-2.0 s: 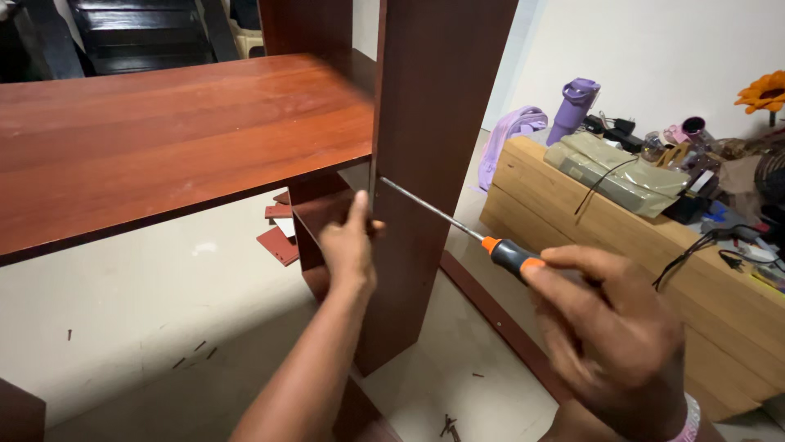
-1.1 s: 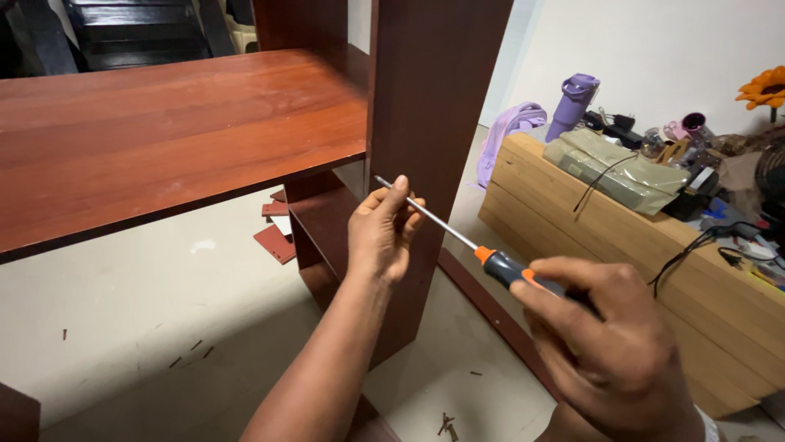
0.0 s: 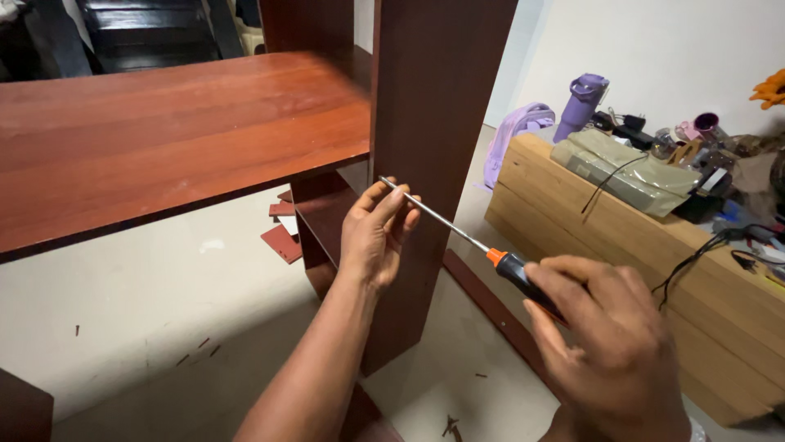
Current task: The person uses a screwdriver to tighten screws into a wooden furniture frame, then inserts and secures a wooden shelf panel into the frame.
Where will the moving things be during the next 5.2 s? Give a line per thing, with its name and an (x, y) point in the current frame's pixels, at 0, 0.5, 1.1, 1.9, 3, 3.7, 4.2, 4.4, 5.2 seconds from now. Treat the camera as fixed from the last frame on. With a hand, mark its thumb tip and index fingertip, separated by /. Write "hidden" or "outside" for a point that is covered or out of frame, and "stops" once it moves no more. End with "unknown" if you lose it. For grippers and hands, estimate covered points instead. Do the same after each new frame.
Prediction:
orange and black screwdriver: (500, 260) (468, 311) (379, 291) (361, 294) (371, 308) (381, 307) stops
left hand: (397, 190)/(395, 184) (406, 209)/(384, 177) (338, 174)/(355, 191) (358, 169)/(364, 193) (361, 176)/(368, 202) stops
right hand: (534, 305)/(534, 268) (474, 289)/(478, 262) (371, 178)/(386, 173) (376, 177)/(382, 171) (378, 177)/(380, 188) (380, 179)/(380, 191) (385, 179)/(388, 193) (384, 180)/(385, 190) (389, 187)/(386, 179)

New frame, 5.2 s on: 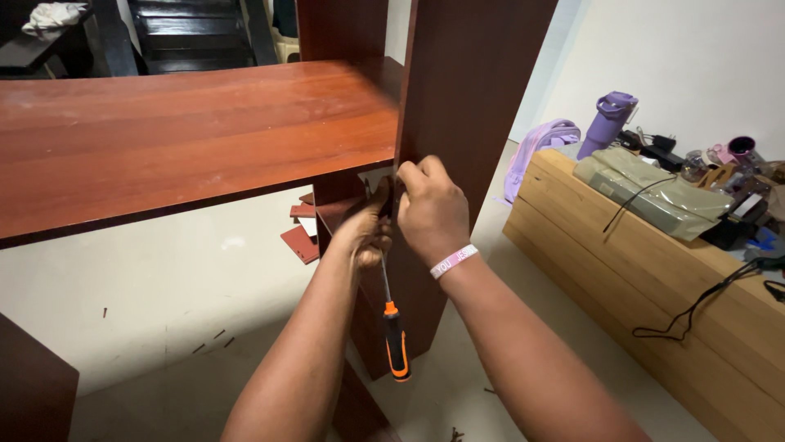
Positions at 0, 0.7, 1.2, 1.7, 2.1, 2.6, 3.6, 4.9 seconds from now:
orange and black screwdriver: (390, 309) (388, 306) (385, 308) (387, 308) (383, 307) (387, 284) (412, 307) (489, 307)
left hand: (381, 181)/(387, 209) (382, 182)/(387, 207) (383, 178)/(385, 208) (382, 183)/(390, 206) (382, 179)/(394, 205) (366, 167)/(374, 187) (334, 196)/(355, 210) (419, 210)/(415, 221)
right hand: (409, 190)/(406, 182) (398, 174)/(402, 197) (398, 177)/(406, 188) (396, 177)/(396, 195) (417, 182)/(420, 194) (394, 206)/(411, 227) (390, 301)/(410, 321) (496, 270)/(470, 310)

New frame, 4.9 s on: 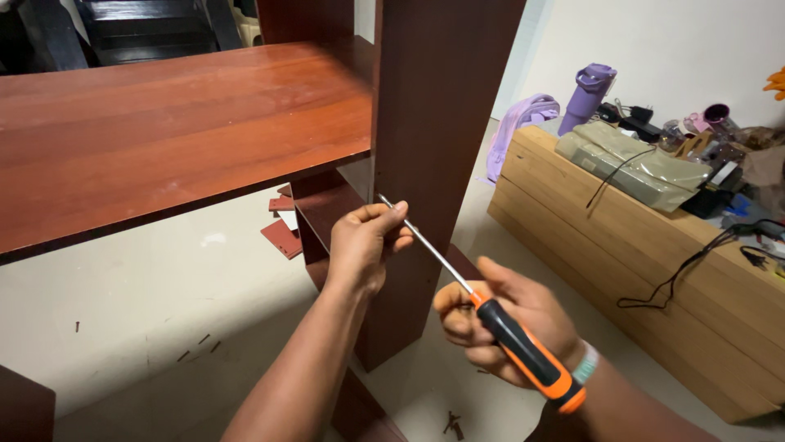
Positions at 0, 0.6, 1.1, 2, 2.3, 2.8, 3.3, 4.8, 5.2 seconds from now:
orange and black screwdriver: (481, 303) (482, 289) (484, 289) (484, 287) (483, 290) (491, 295) (498, 287) (375, 315) (374, 313)
left hand: (400, 203)/(397, 214) (389, 205)/(399, 205) (388, 204)/(401, 202) (399, 198)/(403, 212) (394, 202)/(403, 204) (399, 202)/(398, 207) (392, 198)/(393, 199) (357, 178)/(375, 200) (360, 175)/(375, 201)
right hand: (486, 264)/(461, 310) (525, 368)/(533, 324) (544, 356)/(555, 319) (554, 377)/(544, 324) (535, 390)/(554, 308) (533, 365)/(559, 309) (547, 356)/(560, 316) (363, 194)/(390, 189) (375, 193)/(386, 190)

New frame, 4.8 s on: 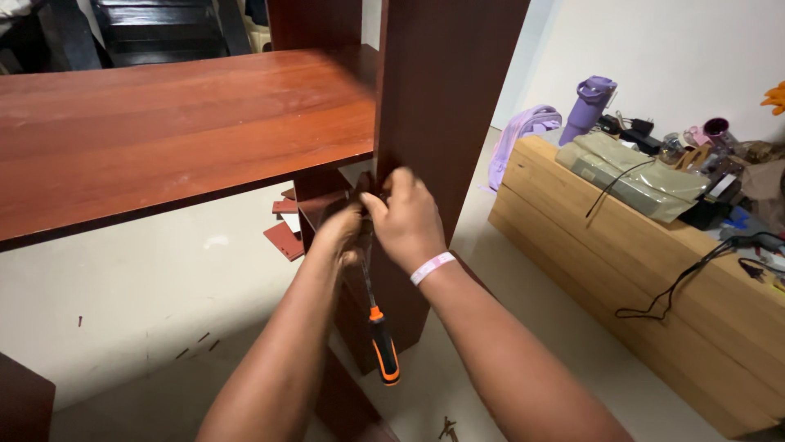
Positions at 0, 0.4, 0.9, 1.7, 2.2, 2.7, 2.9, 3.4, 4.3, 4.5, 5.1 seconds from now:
orange and black screwdriver: (375, 314) (374, 312) (375, 312) (372, 310) (371, 311) (369, 311) (366, 311) (368, 314) outside outside outside
left hand: (362, 180)/(378, 202) (365, 177)/(378, 203) (362, 176)/(376, 202) (364, 172)/(379, 193) (362, 174)/(378, 199) (360, 176)/(372, 204) (363, 179)/(373, 208) (356, 184)/(371, 207) outside outside outside
right hand: (367, 194)/(393, 191) (379, 193)/(389, 192) (380, 200)/(392, 197) (379, 189)/(392, 211) (381, 194)/(389, 194) (374, 197)/(383, 199) (371, 197)/(381, 201) (395, 220)/(405, 214) outside outside outside

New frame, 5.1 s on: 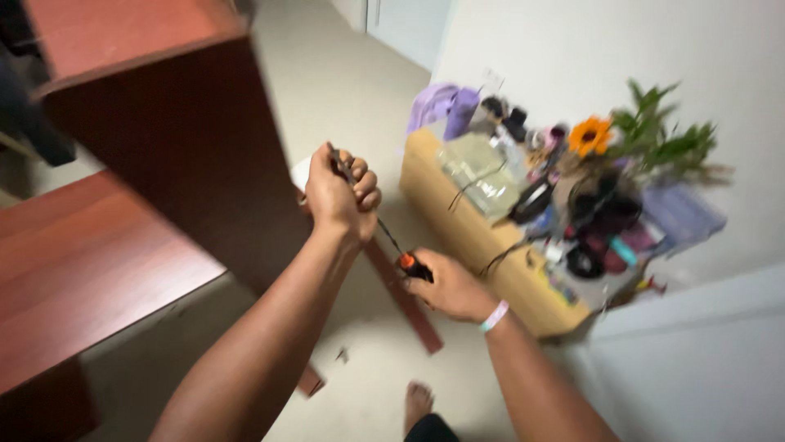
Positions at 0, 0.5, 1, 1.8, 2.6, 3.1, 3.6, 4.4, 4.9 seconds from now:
orange and black screwdriver: (404, 258) (441, 127) (372, 41) outside outside outside (105, 34) (113, 101) (125, 115)
left hand: (325, 143)/(344, 164) (348, 142)/(366, 153) (328, 88)/(335, 85) (230, 32)/(232, 31) (193, 102)/(183, 104) (183, 91)/(181, 96) (172, 117)/(167, 123) (143, 133)/(142, 142) (148, 136)/(146, 152)
right hand: (409, 286)/(409, 277) (444, 151)/(437, 140) (376, 54)/(369, 47) outside outside outside (106, 23)/(98, 38) (104, 80)/(104, 95) (122, 101)/(119, 111)

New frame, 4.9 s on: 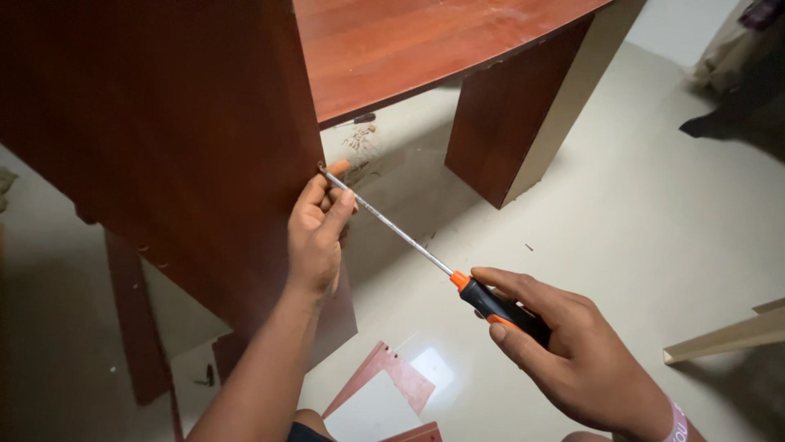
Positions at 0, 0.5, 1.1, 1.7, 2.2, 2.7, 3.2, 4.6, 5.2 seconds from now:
orange and black screwdriver: (461, 281) (454, 288) (444, 286) (444, 280) (450, 273) (452, 268) (453, 274) (444, 297) (433, 309)
left hand: (350, 195)/(349, 169) (344, 192)/(343, 160) (331, 186)/(336, 201) (341, 182)/(346, 195) (341, 182)/(346, 198) (335, 192)/(341, 200) (342, 180)/(347, 190) (343, 211)/(352, 201) (341, 206)/(345, 189)
right hand: (496, 328)/(475, 278) (484, 338)/(474, 288) (468, 324)/(436, 290) (525, 311)/(524, 248) (488, 340)/(452, 310) (488, 345)/(470, 315) (479, 345)/(516, 297) (477, 357)/(491, 323) (494, 339)/(454, 400)

